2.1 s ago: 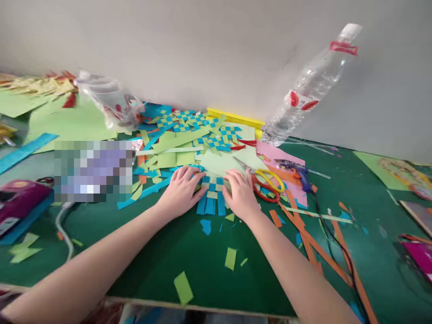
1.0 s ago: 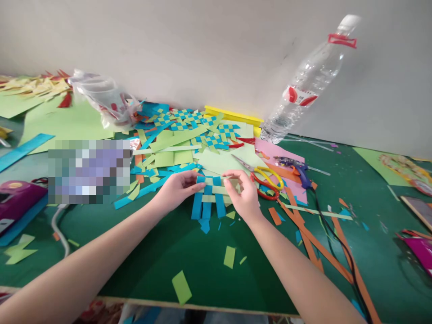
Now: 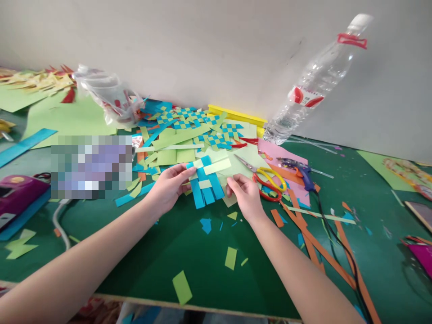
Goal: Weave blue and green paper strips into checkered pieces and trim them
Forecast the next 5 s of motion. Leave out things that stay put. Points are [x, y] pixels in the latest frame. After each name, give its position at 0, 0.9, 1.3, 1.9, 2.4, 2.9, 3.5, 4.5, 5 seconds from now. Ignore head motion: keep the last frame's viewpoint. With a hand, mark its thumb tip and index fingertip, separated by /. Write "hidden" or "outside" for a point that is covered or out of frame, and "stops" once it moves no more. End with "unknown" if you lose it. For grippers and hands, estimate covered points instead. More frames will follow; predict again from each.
left hand: [198, 168]/[194, 171] [198, 170]/[194, 173] [199, 171]/[196, 173] [200, 173]/[196, 174] [196, 166]/[202, 171] [208, 182]/[209, 168] [206, 178]/[202, 172] [207, 180]/[203, 179] [207, 181]/[203, 180]
right hand: [229, 178]/[231, 189] [228, 180]/[230, 190] [229, 178]/[231, 189] [230, 185]/[227, 172] [226, 184]/[223, 185] [218, 190]/[219, 190] [216, 191]/[222, 193] [217, 192]/[221, 177] [222, 187]/[218, 189]

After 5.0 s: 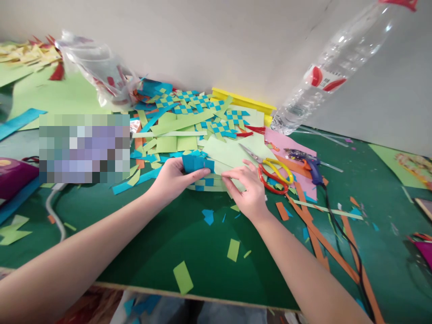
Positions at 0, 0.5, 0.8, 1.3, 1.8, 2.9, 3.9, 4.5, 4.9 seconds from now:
small blue and green woven paper piece: [202, 172] [201, 171] [204, 173] [217, 166] [217, 167] [217, 167] [217, 174] [218, 175] [214, 172]
left hand: [210, 171]/[205, 169] [210, 169]/[206, 168] [212, 172]/[210, 171] [207, 163]/[204, 159] [207, 167]/[204, 163] [207, 162]/[208, 161] [210, 170]/[204, 172] [211, 172]/[205, 175] [207, 164]/[202, 166]
right hand: [226, 178]/[222, 179] [228, 177]/[220, 177] [223, 182]/[221, 176] [234, 172]/[232, 171] [230, 174]/[230, 172] [233, 172]/[230, 169] [219, 183]/[229, 171] [223, 179]/[227, 179] [229, 176]/[231, 168]

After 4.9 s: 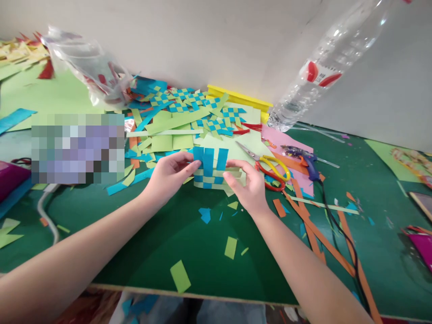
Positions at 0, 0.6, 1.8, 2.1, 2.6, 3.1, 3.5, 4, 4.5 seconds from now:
small blue and green woven paper piece: [210, 170] [208, 170] [197, 171] [195, 170] [192, 170] [195, 160] stops
left hand: [202, 162]/[197, 165] [196, 157]/[201, 155] [206, 169]/[202, 170] [204, 167]/[199, 169] [200, 161]/[197, 161] [211, 178]/[205, 166] [210, 177]/[207, 165] [209, 177]/[205, 167] [209, 174]/[204, 170]
right hand: [225, 174]/[227, 165] [227, 170]/[229, 166] [221, 177]/[216, 177] [219, 179]/[218, 173] [212, 183]/[220, 187] [220, 176]/[222, 179] [215, 181]/[216, 183] [218, 179]/[222, 171] [223, 175]/[226, 179]

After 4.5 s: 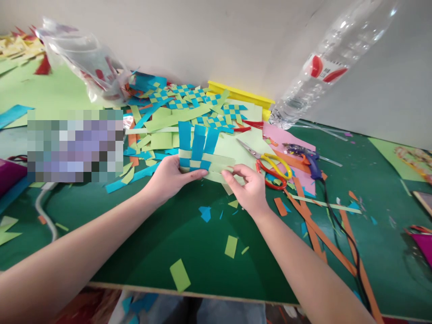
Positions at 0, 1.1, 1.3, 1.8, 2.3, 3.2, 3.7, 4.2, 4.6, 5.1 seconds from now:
small blue and green woven paper piece: [197, 156] [203, 158] [203, 158] [207, 160] [201, 169] [197, 171] [194, 169] stops
left hand: [209, 172]/[204, 168] [210, 172]/[205, 172] [209, 172]/[204, 172] [211, 178]/[206, 170] [205, 166]/[202, 169] [207, 170]/[203, 167] [204, 164]/[199, 163] [201, 160]/[197, 161] [199, 159]/[194, 159] [199, 159]/[195, 159]
right hand: [224, 173]/[227, 177] [225, 173]/[225, 174] [226, 172]/[225, 173] [219, 176]/[220, 177] [215, 180]/[215, 178] [217, 179]/[214, 178] [215, 182]/[216, 173] [216, 180]/[222, 181] [214, 181]/[215, 183] [213, 183]/[218, 177]

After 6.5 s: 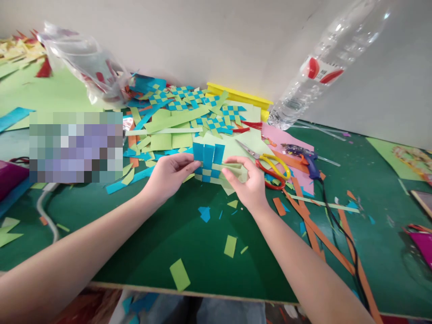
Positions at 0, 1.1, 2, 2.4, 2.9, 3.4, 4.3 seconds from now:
small blue and green woven paper piece: [209, 165] [201, 171] [200, 172] [199, 171] [198, 171] [198, 173] [202, 176]
left hand: [203, 163]/[197, 170] [204, 168]/[204, 169] [208, 172]/[203, 174] [205, 168]/[200, 169] [204, 167]/[200, 167] [203, 166]/[197, 170] [204, 191]/[198, 168]
right hand: [225, 170]/[227, 162] [223, 175]/[218, 175] [220, 177]/[216, 178] [220, 177]/[215, 177] [218, 180]/[212, 176] [216, 181]/[211, 178] [207, 192]/[209, 177]

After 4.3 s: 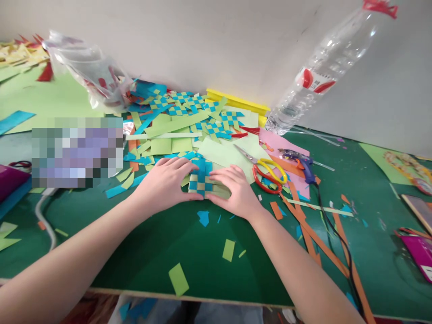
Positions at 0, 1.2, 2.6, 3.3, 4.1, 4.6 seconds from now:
small blue and green woven paper piece: [201, 180] [206, 183] [206, 183] [207, 183] [212, 175] [211, 173]
left hand: [202, 195]/[197, 173] [198, 174]/[198, 172] [202, 171]/[203, 163] [201, 171]/[204, 160] [208, 181]/[208, 156] [206, 177]/[204, 177]
right hand: [206, 196]/[208, 181] [206, 200]/[208, 185] [206, 200]/[208, 185] [205, 200]/[209, 185] [222, 178]/[220, 178] [221, 177]/[222, 180]

